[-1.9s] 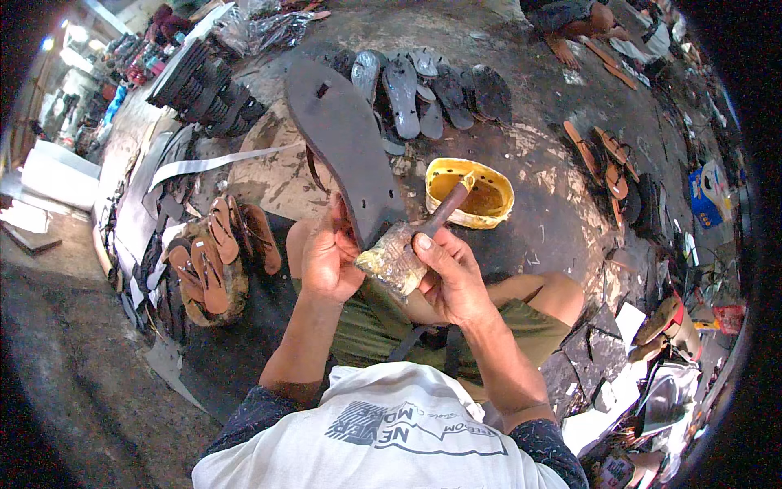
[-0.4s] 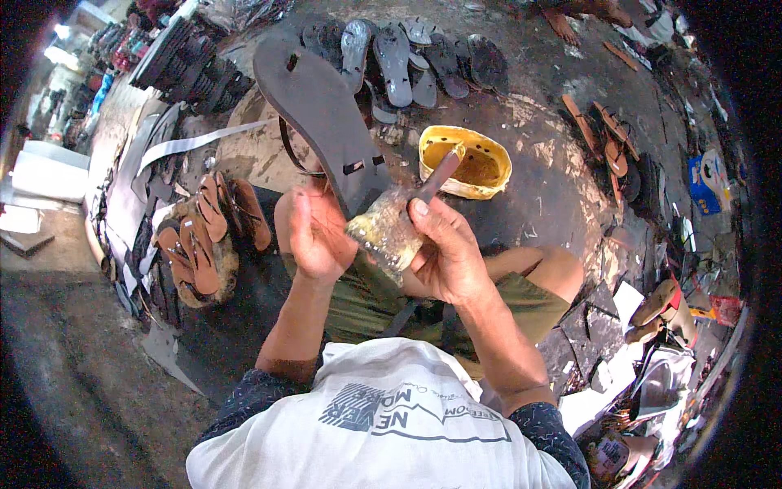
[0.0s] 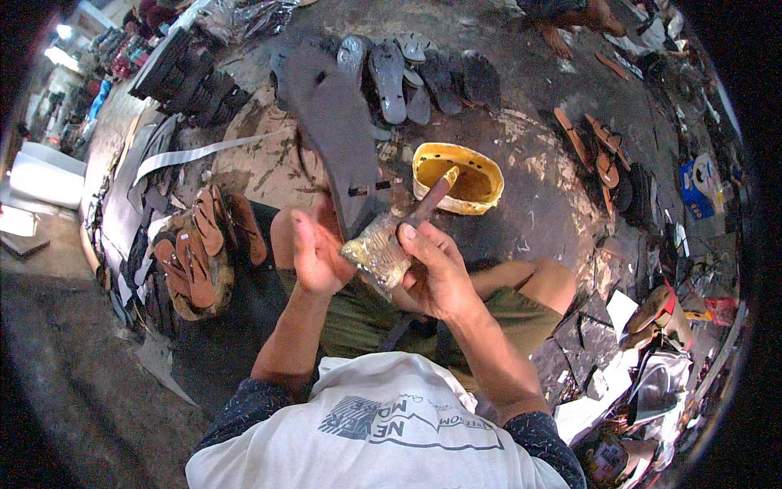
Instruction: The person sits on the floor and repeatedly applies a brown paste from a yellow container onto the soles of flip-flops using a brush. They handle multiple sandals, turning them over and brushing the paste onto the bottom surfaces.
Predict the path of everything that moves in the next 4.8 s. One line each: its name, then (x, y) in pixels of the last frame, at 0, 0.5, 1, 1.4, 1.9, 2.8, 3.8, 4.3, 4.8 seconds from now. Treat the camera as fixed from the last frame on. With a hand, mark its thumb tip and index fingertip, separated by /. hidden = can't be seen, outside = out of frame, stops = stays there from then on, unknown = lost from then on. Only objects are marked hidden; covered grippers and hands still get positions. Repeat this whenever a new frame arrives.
wide glue brush: (397, 238) (450, 133) (476, 93) (436, 135) (432, 143) (399, 243) (433, 254) (442, 203) (465, 108)
brown flip-flop with dark sole: (335, 141) (364, 194) (372, 207) (363, 205) (362, 208) (342, 145) (328, 136) (377, 172) (373, 202)
left hand: (286, 208)/(350, 167) (328, 175)/(369, 159) (333, 208)/(360, 181) (318, 201)/(356, 174) (319, 202)/(351, 172) (309, 132)/(358, 116) (285, 121)/(323, 93) (339, 169)/(387, 153) (327, 191)/(384, 172)
right hand: (405, 227)/(389, 232) (414, 149)/(430, 122) (442, 100)/(457, 96) (401, 152)/(415, 126) (402, 157)/(413, 136) (370, 261)/(373, 236) (387, 263)/(389, 240) (394, 224)/(406, 192) (429, 123)/(445, 96)

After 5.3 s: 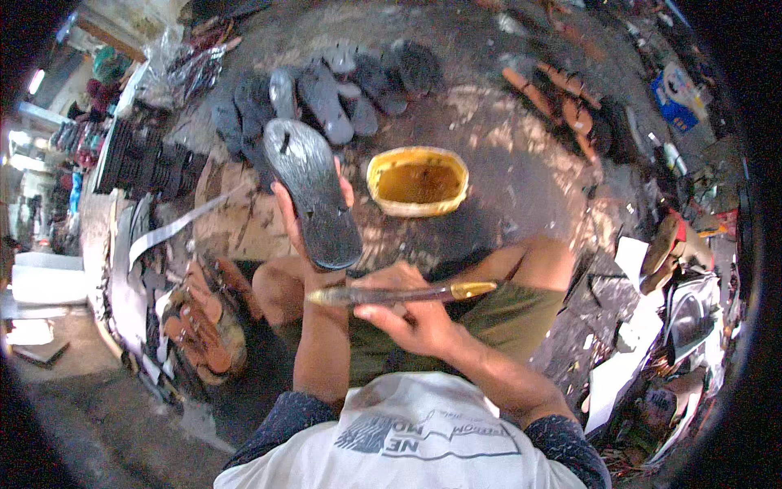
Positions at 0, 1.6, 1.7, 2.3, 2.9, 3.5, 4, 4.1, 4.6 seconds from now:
wide glue brush: (391, 295) (426, 173) (421, 174) (586, 120) (359, 236) (408, 103) (371, 180) (390, 153) (386, 273)
brown flip-flop with dark sole: (312, 193) (370, 77) stops
brown flip-flop with dark sole: (240, 289) (247, 307) (255, 310) (253, 295) (304, 249) (314, 258) (303, 246) (306, 250) (286, 212)
left hand: (269, 188)/(316, 160) (277, 347)/(253, 328) (283, 348)/(258, 328) (252, 280)/(243, 268) (260, 261)/(301, 233) (261, 283)/(297, 233) (256, 272)/(288, 228) (260, 273)/(293, 227) (243, 225)/(279, 182)
right hand: (361, 317)/(359, 292) (427, 181)/(434, 169) (424, 181)/(429, 168) (590, 119)/(578, 117) (320, 252)/(325, 226) (354, 136)/(371, 118) (330, 220)/(339, 189) (350, 196)/(362, 170) (352, 295)/(351, 270)

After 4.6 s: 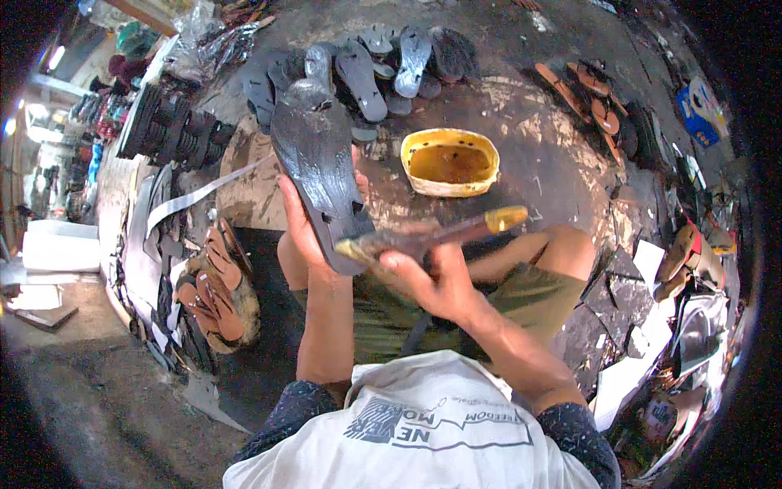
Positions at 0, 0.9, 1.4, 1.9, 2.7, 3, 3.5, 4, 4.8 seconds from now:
wide glue brush: (422, 238) (435, 232) (437, 229) (439, 280) (675, 242) (631, 189) (454, 150) (539, 163) (432, 200)
brown flip-flop with dark sole: (323, 175) (340, 163) (369, 160) (372, 164) (449, 50) stops
brown flip-flop with dark sole: (222, 258) (222, 258) (222, 258) (222, 258) (222, 258) (222, 258) (213, 254) (283, 268) (371, 208)
left hand: (280, 182)/(319, 145) (296, 160)/(344, 129) (323, 163)/(372, 146) (325, 154)/(374, 134) (468, 72)/(480, 82) (313, 105)/(342, 127) (228, 263)/(212, 264) (283, 274)/(271, 256) (328, 213)/(365, 188)
right hand: (385, 257)/(386, 234) (382, 229)/(391, 197) (394, 249)/(401, 213) (399, 288)/(399, 257) (666, 243)/(678, 231) (616, 202)/(628, 184) (457, 153)/(463, 146) (540, 160)/(549, 146) (387, 211)/(397, 186)

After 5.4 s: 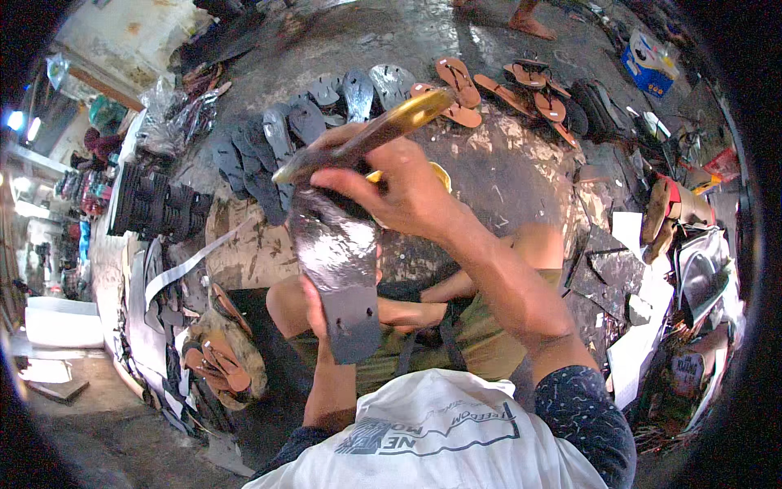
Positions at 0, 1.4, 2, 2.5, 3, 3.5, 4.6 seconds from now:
wide glue brush: (354, 144) (362, 196) (385, 270) (417, 214) (381, 214) (392, 125) (569, 202)
brown flip-flop with dark sole: (338, 267) (323, 238) (299, 206) (295, 216) (338, 217) (344, 243) (427, 70)
left hand: (289, 279)/(325, 239) (278, 236)/(311, 205) (246, 267)/(296, 194) (262, 222)/(293, 181) (299, 235)/(335, 201) (303, 259)/(343, 218) (398, 89)/(417, 95)
right hand: (335, 185)/(339, 160) (335, 249)/(341, 228) (391, 270)/(369, 265) (383, 236)/(378, 224) (357, 250)/(356, 223) (355, 159)/(361, 135) (549, 209)/(561, 195)

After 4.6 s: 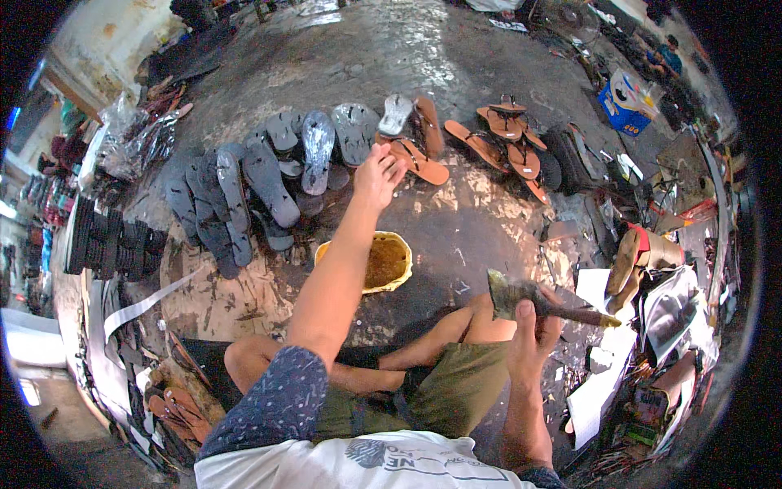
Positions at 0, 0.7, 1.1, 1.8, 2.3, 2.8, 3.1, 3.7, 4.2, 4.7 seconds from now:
wide glue brush: (538, 302) (260, 231) (267, 251) (117, 339) (379, 259) (425, 248) (446, 254) stops
brown flip-flop with dark sole: (395, 115) (377, 111) stops
brown flip-flop with dark sole: (418, 161) (407, 155) (433, 161) (206, 308) (211, 347) stops
bunch of brown flip-flops: (507, 147) (507, 147) (507, 147) (507, 147) (507, 147) (507, 147) (507, 147) (503, 154) (499, 167) (501, 163)
left hand: (361, 140)/(382, 146) (248, 239)/(249, 233) (250, 259)/(251, 252) (111, 362)/(113, 341) (390, 303)/(385, 273) (319, 283)/(327, 299) (423, 147)/(418, 141) (484, 134)/(479, 129) (466, 112)/(444, 93) (465, 132)/(465, 139)
right hand: (515, 301)/(529, 282) (422, 180)/(431, 160) (465, 183)/(452, 185) (248, 309)/(237, 286) (387, 254)/(376, 249) (439, 251)/(429, 248) (492, 177)/(485, 171) (523, 158)/(534, 145) (519, 172)/(532, 151) (523, 177)/(532, 160)

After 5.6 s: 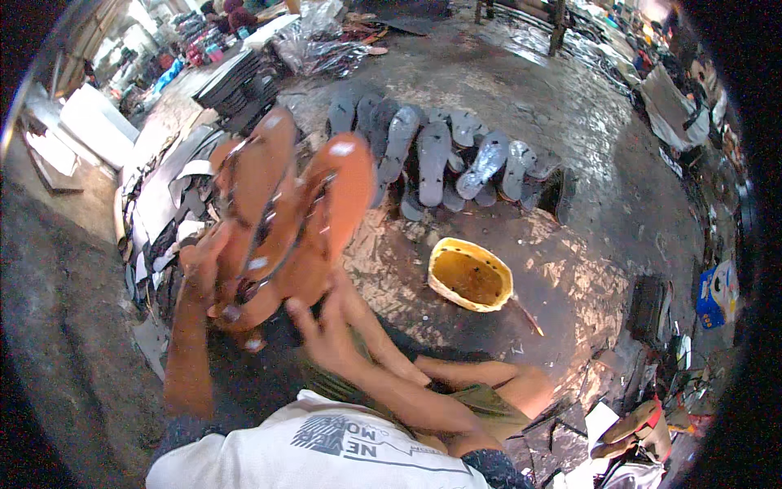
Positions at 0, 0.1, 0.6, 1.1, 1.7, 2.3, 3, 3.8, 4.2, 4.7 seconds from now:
wide glue brush: (523, 312) (523, 312) (523, 312) (523, 312) (523, 312) (523, 312) (556, 280) (580, 312) (507, 253) (530, 242)
bunch of brown flip-flops: (259, 232) (227, 266) (229, 294) stops
brown flip-flop with dark sole: (324, 220) (273, 261) (357, 296) (391, 312) (393, 309) (370, 276) (355, 280) (366, 274) (404, 298) (396, 289)
left hand: (226, 230)/(244, 220) (194, 265)/(205, 255) (310, 308)/(324, 307) (342, 319)/(352, 319) (350, 330)/(368, 326) (373, 292)/(371, 252) (327, 264)/(362, 259) (335, 252)/(377, 253) (382, 267)/(423, 271) (359, 287)/(388, 266)
right hand: (301, 306)/(332, 267) (265, 330)/(280, 295) (391, 233)/(387, 224) (443, 254)/(442, 237) (449, 250)/(445, 236) (531, 301)/(519, 289) (546, 276)/(549, 272) (570, 317)/(580, 313) (485, 267)/(501, 255) (493, 244)/(516, 237)

